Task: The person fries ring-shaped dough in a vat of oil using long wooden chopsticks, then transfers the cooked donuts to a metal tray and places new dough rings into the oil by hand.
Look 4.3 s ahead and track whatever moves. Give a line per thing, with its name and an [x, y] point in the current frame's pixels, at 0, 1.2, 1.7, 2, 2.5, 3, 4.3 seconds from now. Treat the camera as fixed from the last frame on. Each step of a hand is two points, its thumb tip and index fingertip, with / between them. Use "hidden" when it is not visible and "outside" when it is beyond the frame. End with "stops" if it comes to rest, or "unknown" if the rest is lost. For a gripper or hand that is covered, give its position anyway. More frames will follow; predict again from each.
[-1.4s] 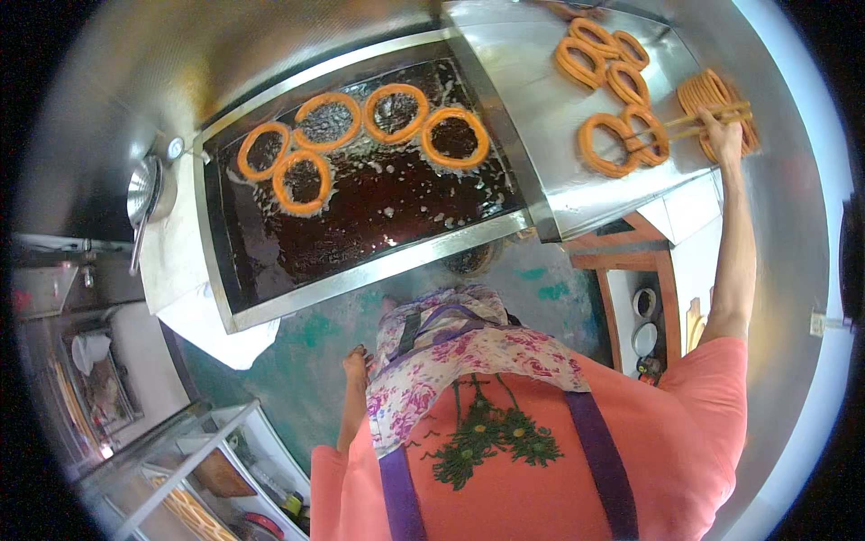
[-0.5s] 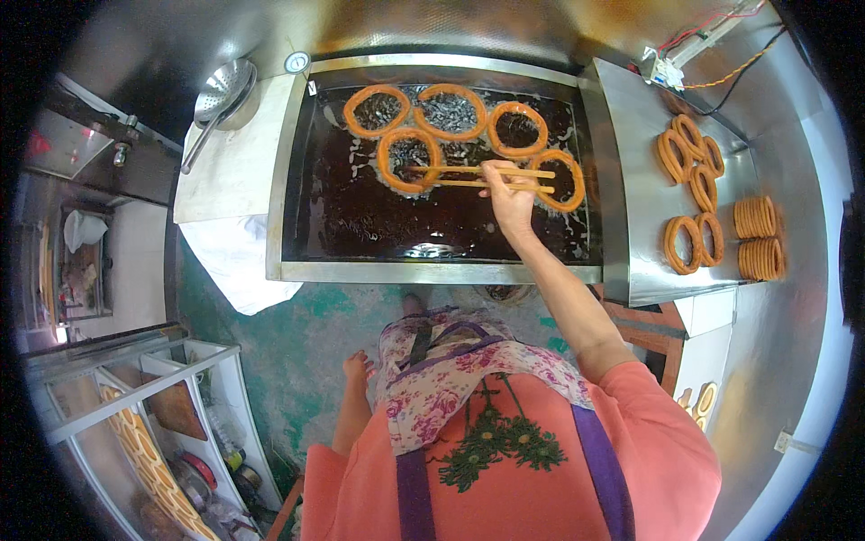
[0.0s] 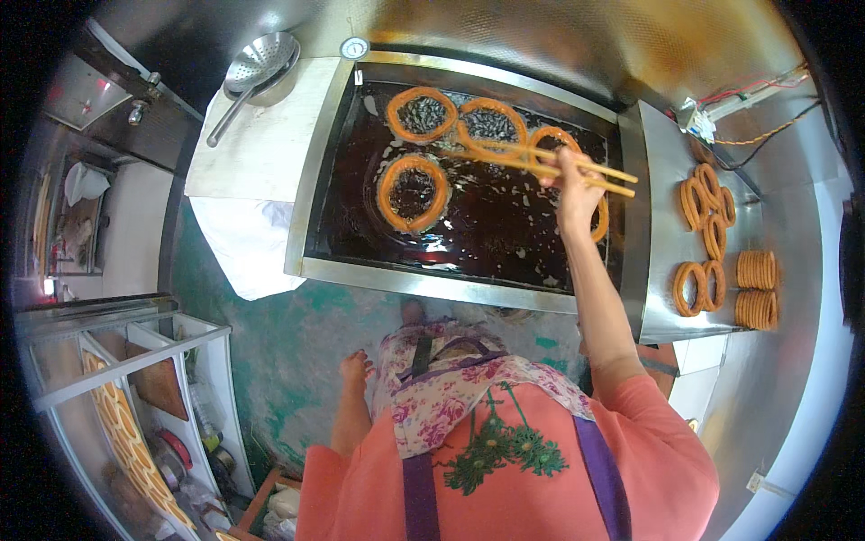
pair of long wooden chopsticks: [538, 162] [449, 145] [485, 145] [541, 159] [602, 199] [700, 240] [753, 316]
golden fried dough ring: [422, 115] [371, 139] [388, 103] [452, 120] [515, 137] [640, 165] [660, 304]
left hand: [361, 351]/[362, 350] [347, 371]/[347, 370] [349, 362]/[350, 360] [355, 355]/[356, 353] [369, 342]/[371, 341] [369, 321]/[372, 323] [380, 332]/[381, 331]
right hand: [563, 153]/[558, 152] [490, 144]/[484, 143] [540, 178]/[531, 174] [584, 183]/[573, 178] [636, 227]/[627, 222] [727, 300]/[721, 291] [760, 308]/[760, 303]

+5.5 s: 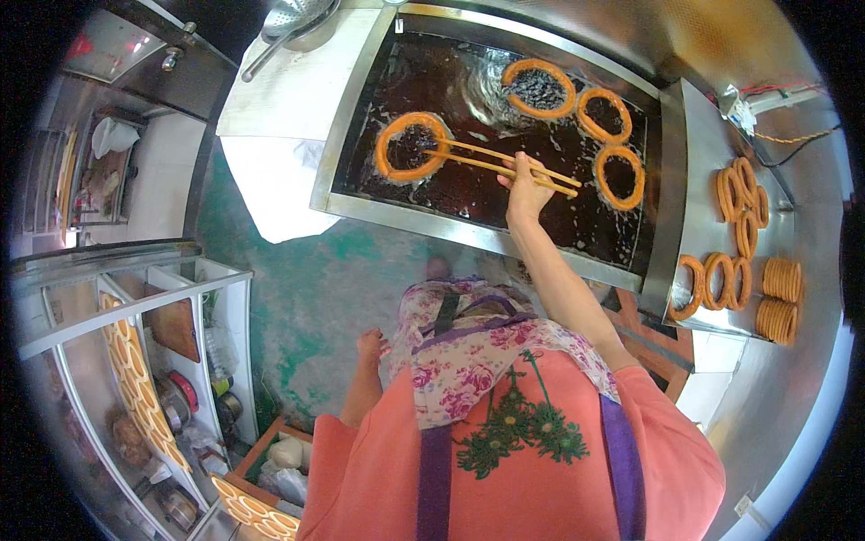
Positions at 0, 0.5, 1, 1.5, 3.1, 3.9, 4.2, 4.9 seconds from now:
pair of long wooden chopsticks: [500, 162] [480, 157] [507, 146] [564, 151] [750, 262] [785, 255] [774, 247] [791, 245]
golden fried dough ring: [412, 146] [410, 141] [423, 111] [471, 89] [724, 225] [715, 232] [707, 228] [685, 221]
left hand: [378, 328]/[378, 328] [359, 309]/[360, 309] [362, 300]/[364, 300] [372, 300]/[375, 300] [449, 321]/[448, 320] [436, 314]/[436, 311] [450, 307]/[447, 306] [448, 316]/[447, 315]
right hand: [521, 154]/[519, 154] [519, 162]/[510, 163] [551, 164]/[541, 162] [617, 180]/[605, 174] [777, 294]/[773, 291] [805, 260]/[800, 256] [791, 243]/[788, 239] [812, 250]/[810, 246]

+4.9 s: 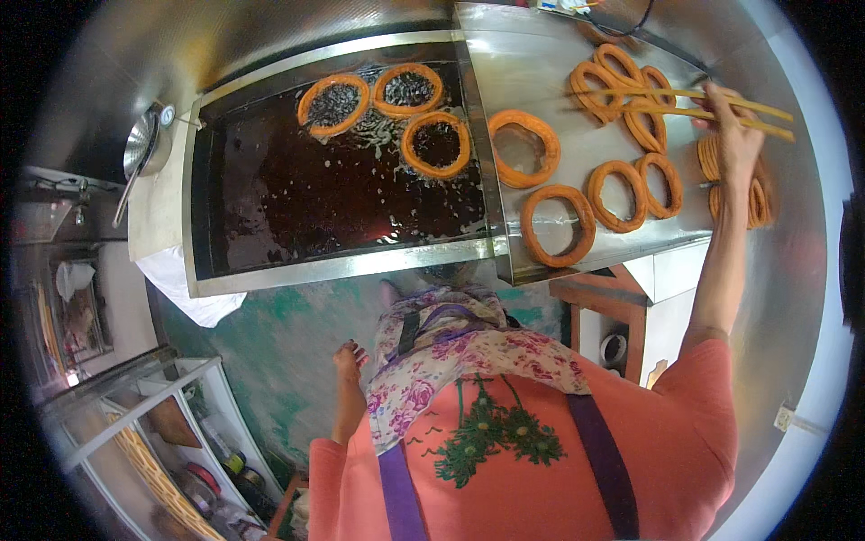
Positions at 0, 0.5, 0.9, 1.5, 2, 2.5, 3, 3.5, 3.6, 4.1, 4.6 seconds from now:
pair of long wooden chopsticks: [679, 103] [502, 127] [456, 165] [595, 241] [577, 212] [580, 219] stops
golden fried dough ring: [437, 145] [437, 145] [421, 147] [383, 163] stops
raw teardrop-shaped dough ring: [657, 398] [657, 398] [657, 398] [657, 398] [657, 398] [657, 398] [655, 400] [658, 400] [658, 404] [549, 382] [409, 228]
left hand: [349, 342]/[352, 340] [314, 328]/[318, 328] [284, 321]/[288, 320] [322, 351]/[326, 347] [361, 337]/[361, 336] [548, 356]/[545, 351] [657, 384]/[666, 380] [659, 391]/[663, 384] [659, 400]/[660, 393] [549, 382]/[544, 378] [398, 227]/[399, 216]
right hand: [709, 89]/[704, 87] [497, 108]/[501, 111] [459, 155]/[463, 157] [645, 246]/[635, 242] [587, 227]/[586, 217] [621, 406]/[620, 406] [629, 412]/[632, 418] [634, 414]/[637, 414] [633, 418]/[637, 417] [559, 394]/[569, 382] [458, 236]/[452, 222]

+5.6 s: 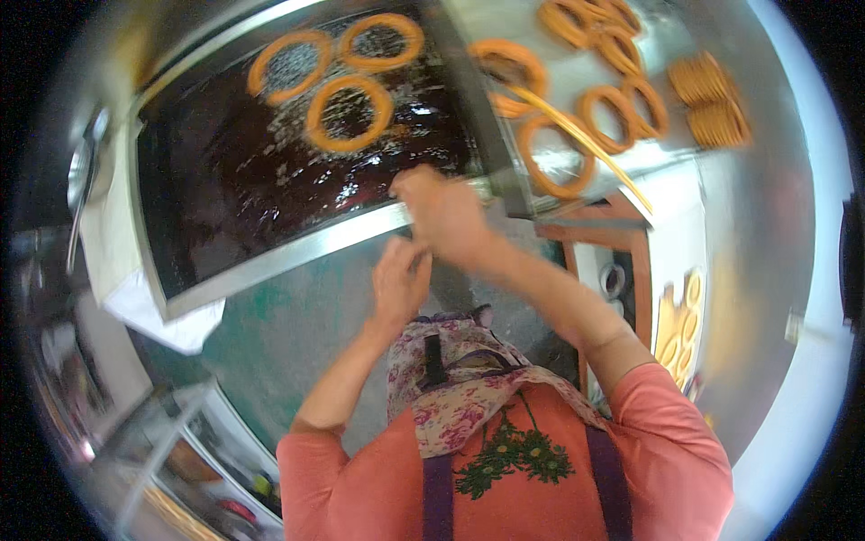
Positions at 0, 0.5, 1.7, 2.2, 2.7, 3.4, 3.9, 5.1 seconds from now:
raw teardrop-shaped dough ring: [672, 344] [672, 344] [670, 340] [566, 333] [279, 217] [270, 195] hidden hidden
left hand: [421, 256]/[419, 247] [603, 353]/[611, 343] [667, 342]/[670, 329] [537, 335]/[536, 319] [275, 229]/[271, 212] [241, 295]/[230, 287] [500, 359]/[500, 351] [665, 360]/[667, 356]
right hand: [412, 208]/[410, 198] [643, 367]/[642, 364] [656, 360]/[657, 355] [589, 342]/[601, 332] [331, 213]/[319, 200] [290, 175]/[281, 174] [510, 381]/[512, 373] [652, 386]/[650, 389]

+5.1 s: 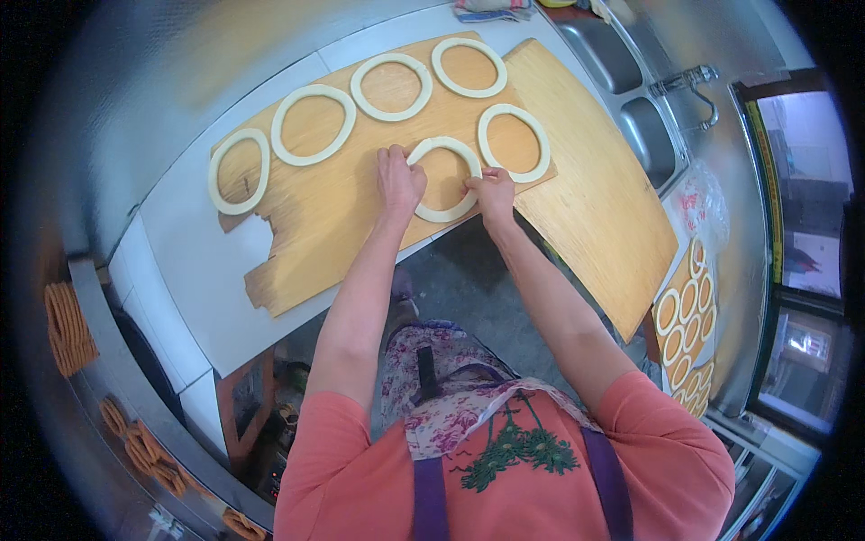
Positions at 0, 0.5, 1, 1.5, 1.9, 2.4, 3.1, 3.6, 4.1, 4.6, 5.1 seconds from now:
raw round dough ring: [442, 179] [415, 434] outside outside outside outside hidden hidden hidden hidden hidden
raw round dough ring: [514, 142] [514, 142] [514, 142] [514, 142] [514, 142] [514, 142] [514, 142] [514, 142] [500, 157] [470, 351] outside
left hand: [411, 165]/[404, 157] [378, 411]/[379, 381] outside outside outside outside [467, 465]/[463, 456] [465, 202]/[442, 177] [467, 139]/[460, 125] [439, 334]/[444, 317] outside
right hand: [472, 181]/[478, 178] [451, 365]/[424, 358] outside outside outside outside [506, 469]/[504, 462] [555, 231]/[562, 217] [524, 153]/[532, 153] [499, 304]/[478, 289] [415, 539]/[405, 534]

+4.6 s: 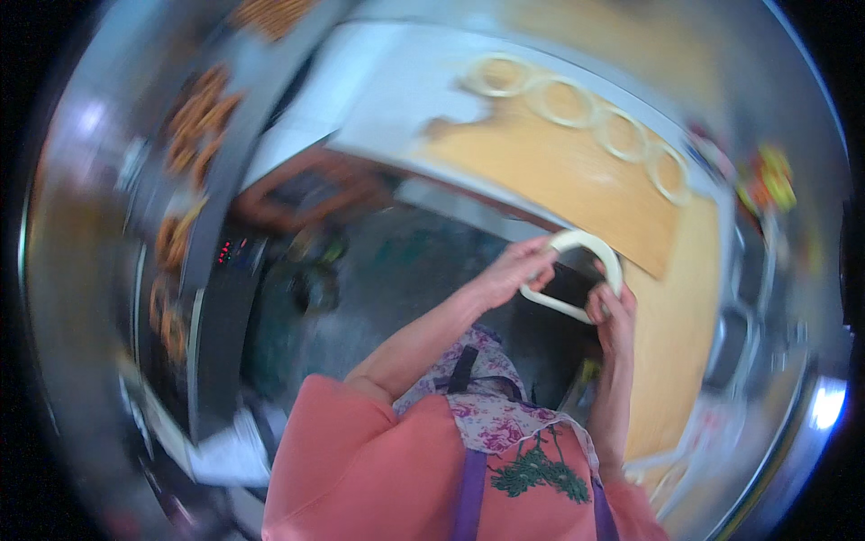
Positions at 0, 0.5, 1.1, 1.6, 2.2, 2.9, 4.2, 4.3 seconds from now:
raw round dough ring: [572, 276] [266, 426] [155, 422] [163, 417] [183, 411] hidden hidden hidden
thin wooden board with a broken end: [565, 162] [565, 162] [565, 162] [565, 162] [565, 162] [565, 162] [581, 149] [580, 150]
left hand: [557, 252]/[566, 252] [258, 411]/[263, 386] [159, 416]/[161, 405] [174, 413]/[174, 409] [178, 435]/[174, 432] [252, 424]/[251, 415] [486, 94]/[473, 87] [487, 92]/[473, 85]
right hand: [606, 281]/[599, 264] [296, 380]/[293, 369] [165, 400]/[166, 397] [173, 404]/[173, 400] [193, 398]/[190, 396] [200, 424]/[198, 420] [552, 100]/[565, 100] [550, 93]/[564, 92]

